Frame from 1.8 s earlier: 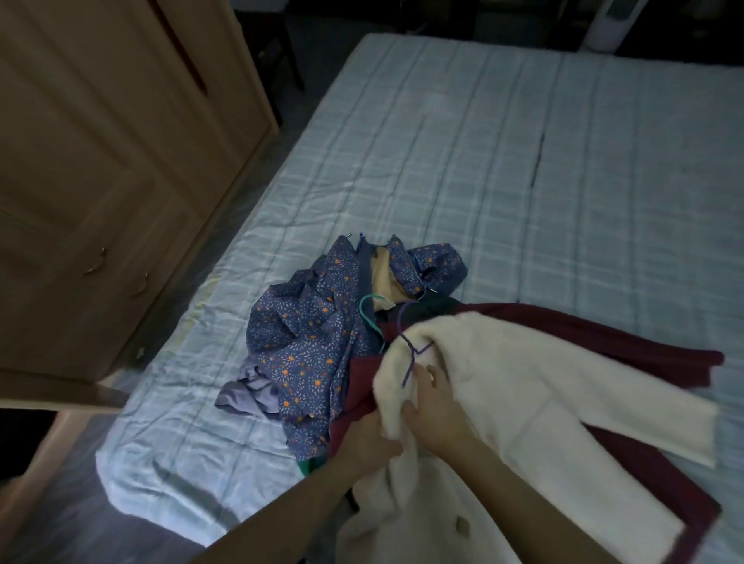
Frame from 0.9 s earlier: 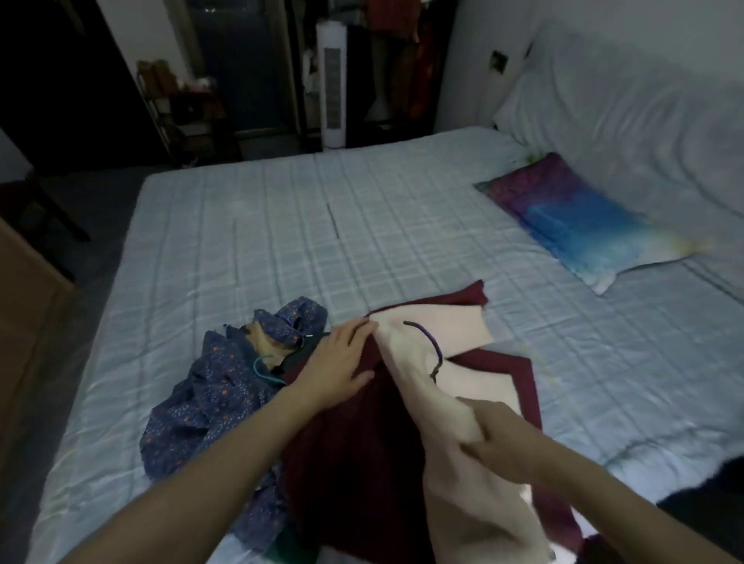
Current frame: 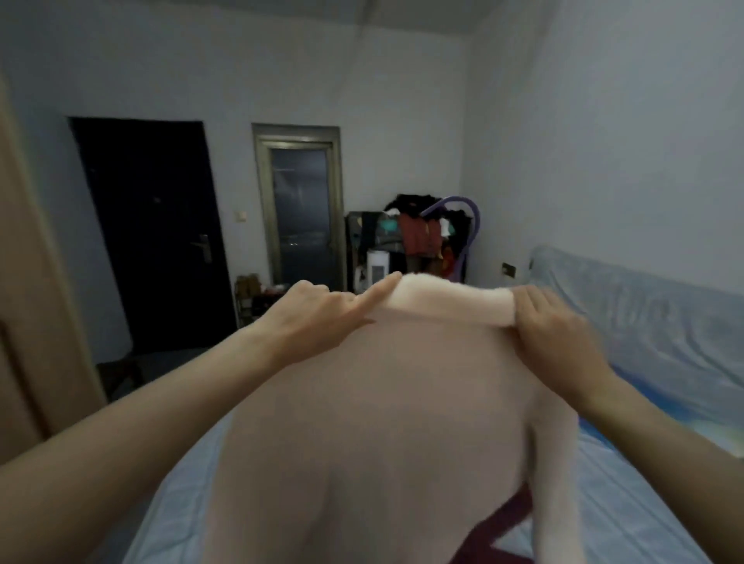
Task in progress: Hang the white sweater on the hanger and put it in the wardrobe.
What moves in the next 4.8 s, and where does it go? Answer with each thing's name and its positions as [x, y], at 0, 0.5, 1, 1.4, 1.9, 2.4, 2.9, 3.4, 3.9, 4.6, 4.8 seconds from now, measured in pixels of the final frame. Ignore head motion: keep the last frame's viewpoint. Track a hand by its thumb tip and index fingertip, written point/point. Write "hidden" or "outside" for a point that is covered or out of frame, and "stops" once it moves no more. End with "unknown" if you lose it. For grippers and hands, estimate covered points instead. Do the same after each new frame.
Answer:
white sweater with purple hanger: [395, 424] [296, 427] outside hidden hidden hidden hidden hidden hidden hidden hidden
left hand: [373, 313]/[399, 267] [175, 332]/[204, 298] unknown
right hand: [517, 315]/[517, 305] [367, 299]/[346, 277] [108, 408]/[60, 387] unknown

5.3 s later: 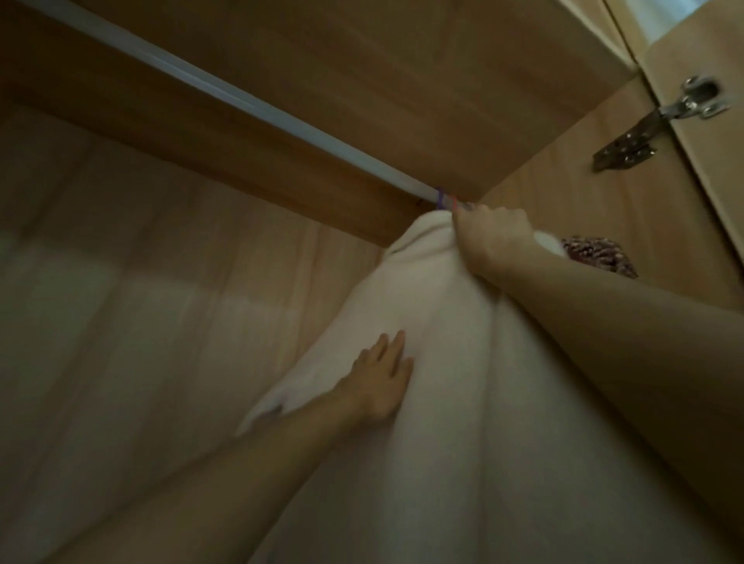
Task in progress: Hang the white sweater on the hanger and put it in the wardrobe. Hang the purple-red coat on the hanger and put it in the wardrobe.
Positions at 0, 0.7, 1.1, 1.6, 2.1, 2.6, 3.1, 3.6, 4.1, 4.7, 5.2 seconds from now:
white sweater with purple hanger: [442, 395] [442, 521] outside stops
left hand: [411, 358]/[401, 331] outside/[387, 530] unknown
right hand: [468, 216]/[461, 214] [421, 396]/[438, 329] outside unknown

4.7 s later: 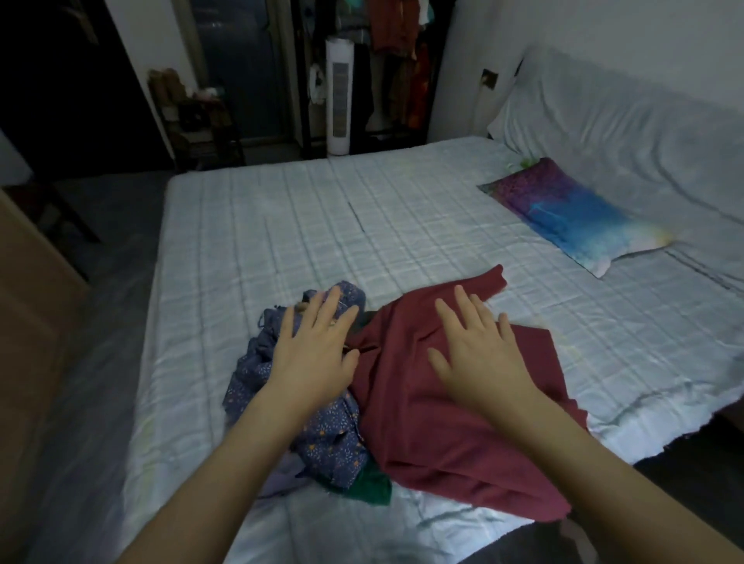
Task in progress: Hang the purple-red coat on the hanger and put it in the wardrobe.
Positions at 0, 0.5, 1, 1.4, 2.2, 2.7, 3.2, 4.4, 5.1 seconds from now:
purple-red coat with teal hanger: [448, 413] [448, 413] [448, 413] [457, 396] [460, 409] [449, 385] [430, 390] [198, 549] outside
left hand: [360, 345]/[355, 299] [367, 353]/[348, 337] [383, 387]/[356, 381] [370, 381]/[354, 382] [387, 385]/[381, 379] [438, 342]/[431, 352] [523, 350]/[492, 370] unknown
right hand: [430, 345]/[441, 292] [405, 328]/[397, 287] [386, 368]/[375, 348] [382, 373]/[368, 364] [398, 331]/[396, 329] [448, 283]/[457, 295] [541, 315]/[530, 296] unknown

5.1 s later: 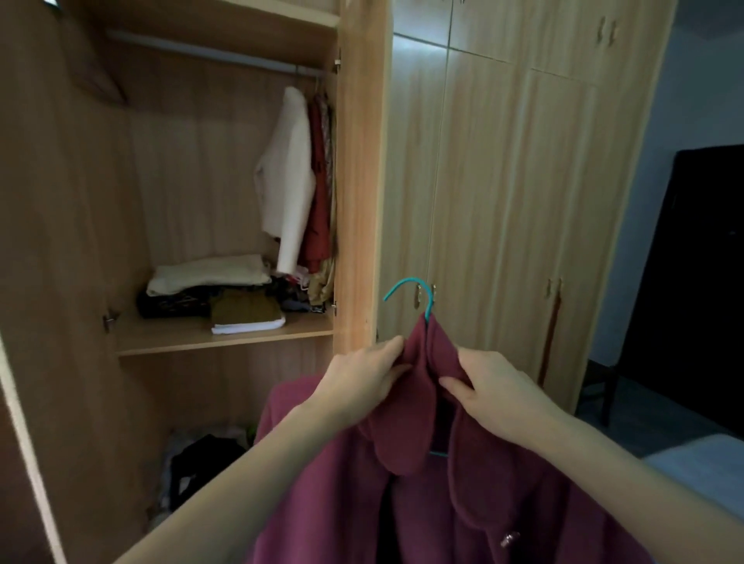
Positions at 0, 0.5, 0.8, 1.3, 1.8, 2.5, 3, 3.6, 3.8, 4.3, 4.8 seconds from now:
purple-red coat with teal hanger: [424, 488] [365, 453] [289, 431] [178, 367] [171, 330] [222, 262] [235, 244] [235, 211] [241, 197] [266, 179] [284, 163]
left hand: [410, 362]/[397, 354] [352, 327]/[343, 327] [246, 316]/[259, 302] [128, 264]/[149, 251] [136, 235]/[149, 224] [200, 190]/[202, 184] [218, 180]/[221, 173] [219, 154]/[217, 146] [226, 142]/[225, 136] [247, 122]/[245, 111] [264, 156]/[254, 133]
right hand: [437, 375]/[436, 361] [420, 354]/[419, 342] [369, 341]/[335, 305] [255, 277]/[237, 261] [245, 257]/[206, 228] [259, 201]/[247, 188] [269, 195]/[261, 187] [252, 160]/[251, 155] [256, 148]/[254, 142] [276, 121]/[274, 115] [286, 90]/[290, 86]

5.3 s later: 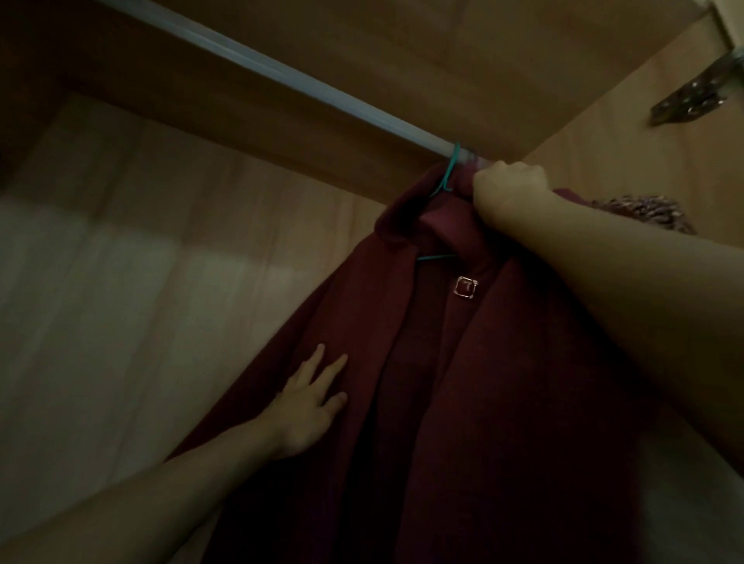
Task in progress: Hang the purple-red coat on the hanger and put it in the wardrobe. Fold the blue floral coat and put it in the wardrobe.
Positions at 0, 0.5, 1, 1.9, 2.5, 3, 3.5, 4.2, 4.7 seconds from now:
purple-red coat with teal hanger: [430, 384] [437, 407] [433, 485] [433, 485] [433, 485] [433, 485] hidden hidden hidden
left hand: [345, 391]/[344, 352] [383, 480]/[374, 435] outside/[256, 553] unknown
right hand: [490, 183]/[489, 182] [464, 248]/[474, 209] outside/[333, 512] unknown

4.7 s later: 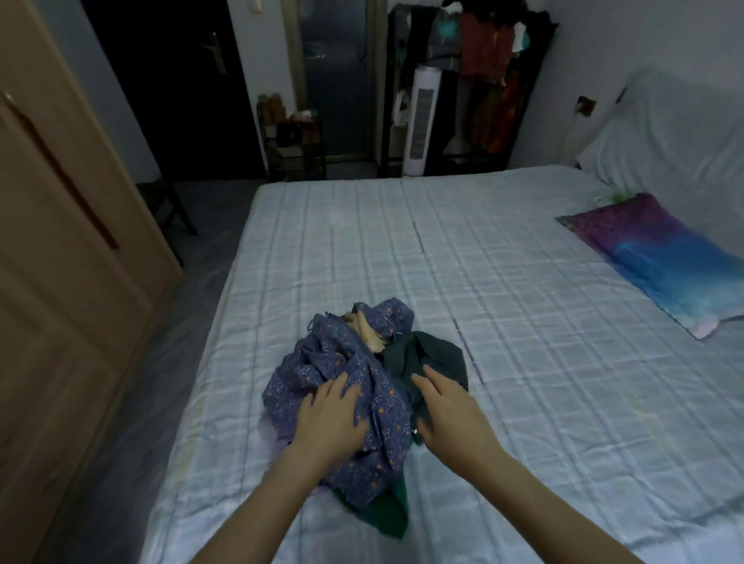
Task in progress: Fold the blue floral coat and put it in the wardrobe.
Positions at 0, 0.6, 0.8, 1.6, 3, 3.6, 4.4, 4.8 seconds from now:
blue floral coat: [343, 384] [340, 400] [343, 410] [407, 357] [692, 276] [576, 284] [566, 413] [470, 327]
left hand: [367, 413]/[358, 379] [365, 396]/[336, 366] [374, 400]/[373, 381] [436, 300]/[434, 265] [682, 174]/[701, 177] [569, 189]/[583, 188] unknown
right hand: [414, 413]/[414, 371] [397, 394]/[387, 376] [407, 400]/[390, 364] [531, 305]/[534, 316] outside outside [720, 385]/[707, 385] [593, 213]/[594, 221]

